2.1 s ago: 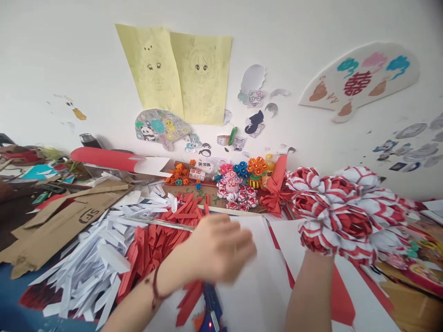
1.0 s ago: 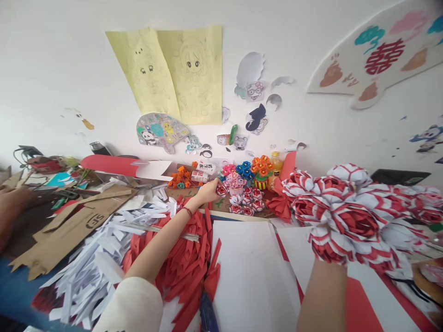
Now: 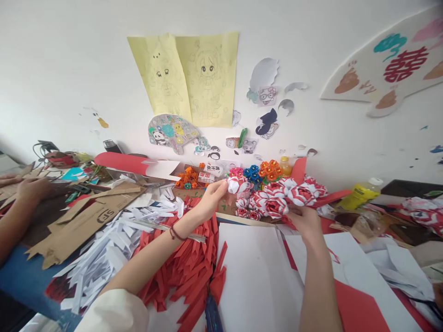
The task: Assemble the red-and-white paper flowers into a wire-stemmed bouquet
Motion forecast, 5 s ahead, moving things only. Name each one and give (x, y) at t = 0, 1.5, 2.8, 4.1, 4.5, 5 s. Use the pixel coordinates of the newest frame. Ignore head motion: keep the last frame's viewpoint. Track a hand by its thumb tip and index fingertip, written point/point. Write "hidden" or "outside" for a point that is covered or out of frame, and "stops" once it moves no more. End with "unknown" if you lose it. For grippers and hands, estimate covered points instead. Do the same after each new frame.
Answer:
red-and-white paper flower bouquet: (287, 196) hidden (211, 184) (216, 187) stops
red-and-white paper flower: (235, 185) (212, 182) (152, 186) (155, 205) (169, 223) (182, 233)
red-and-white paper flower: hidden hidden hidden (256, 212) (254, 210) (254, 229)
left hand: (227, 181)/(235, 192) (218, 186)/(211, 182) (154, 194)/(152, 194) (153, 215)/(150, 216) (167, 236)/(166, 217) (180, 249)/(179, 226)

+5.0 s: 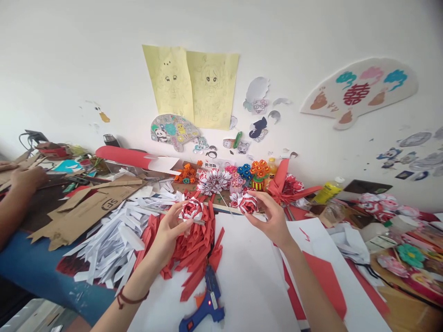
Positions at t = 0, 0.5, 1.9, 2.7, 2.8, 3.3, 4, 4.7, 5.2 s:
red-and-white paper flower: (192, 210) (209, 216) (238, 220) stops
red-and-white paper flower: (248, 205) (249, 214) (270, 218) (263, 221) (263, 220) hidden hidden (264, 219) (264, 219)
red-and-white paper flower: hidden hidden (259, 198) (260, 202) (262, 206) (265, 215) (258, 219) (263, 221) (261, 223)
red-and-white paper flower: hidden hidden hidden hidden hidden hidden (243, 202) (273, 203) (278, 217)
left hand: (194, 217)/(190, 204) (210, 224)/(207, 208) (251, 204)/(250, 200) (252, 201)/(257, 197) (255, 205)/(259, 201) (249, 194)/(249, 188) (254, 201)/(253, 195) (271, 211)/(283, 197) (265, 232)/(281, 206)
right hand: (248, 213)/(249, 193) (247, 221)/(248, 202) (267, 218)/(274, 212) (261, 221)/(269, 212) (259, 220)/(273, 209) (259, 221)/(268, 211) (254, 228)/(258, 212) (278, 215)/(276, 205) (290, 222)/(277, 204)

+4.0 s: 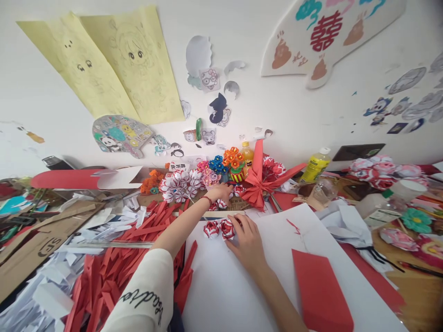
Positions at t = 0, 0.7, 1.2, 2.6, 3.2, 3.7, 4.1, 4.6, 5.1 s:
red-and-white paper flower: (228, 228) (231, 232) (230, 234) (214, 229) (201, 213) (225, 241) (229, 230) stops
red-and-white paper flower: (221, 202) (242, 204) (248, 222) (233, 236) (230, 246) (227, 260) (250, 258) (239, 284) (231, 300)
red-and-white paper flower: hidden hidden hidden hidden (225, 235) (238, 231) (249, 228) (246, 256) (246, 256)
left hand: (232, 199)/(232, 190) (241, 216)/(252, 195) (232, 249)/(246, 211) (217, 246)/(214, 224) (200, 232)/(194, 226) (216, 268)/(208, 252) (192, 264)/(194, 260) (79, 317)/(91, 308) (123, 262)/(132, 263)
right hand: (230, 237)/(229, 217) (250, 219)/(250, 203) (260, 230)/(248, 203) (232, 256)/(232, 223) (234, 258)/(223, 244) (208, 270)/(211, 236) (238, 241)/(241, 220) (227, 310)/(235, 270) (226, 327)/(230, 297)

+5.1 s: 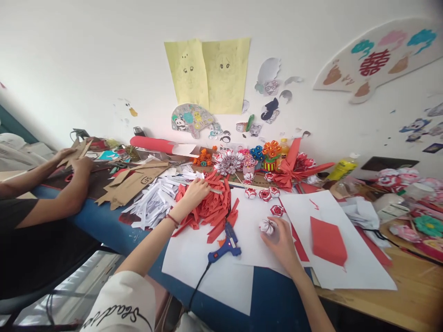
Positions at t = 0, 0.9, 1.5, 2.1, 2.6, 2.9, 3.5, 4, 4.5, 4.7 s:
thin wire stem: hidden (215, 188) (252, 267) (290, 225) (329, 246) (325, 256) (339, 279) (351, 300) outside outside
left hand: (205, 189)/(208, 192) (209, 189)/(213, 190) (248, 269)/(251, 257) (232, 224)/(236, 222) (211, 203)/(211, 207) (222, 212)/(220, 218) (252, 222)/(249, 226) (259, 227)/(258, 232) (339, 284)/(338, 279) (332, 281)/(330, 279)
right hand: (266, 232)/(270, 219) (253, 236)/(250, 229) (247, 232)/(243, 225) (285, 225)/(283, 226) (325, 242)/(324, 241) (336, 259)/(332, 255) unknown

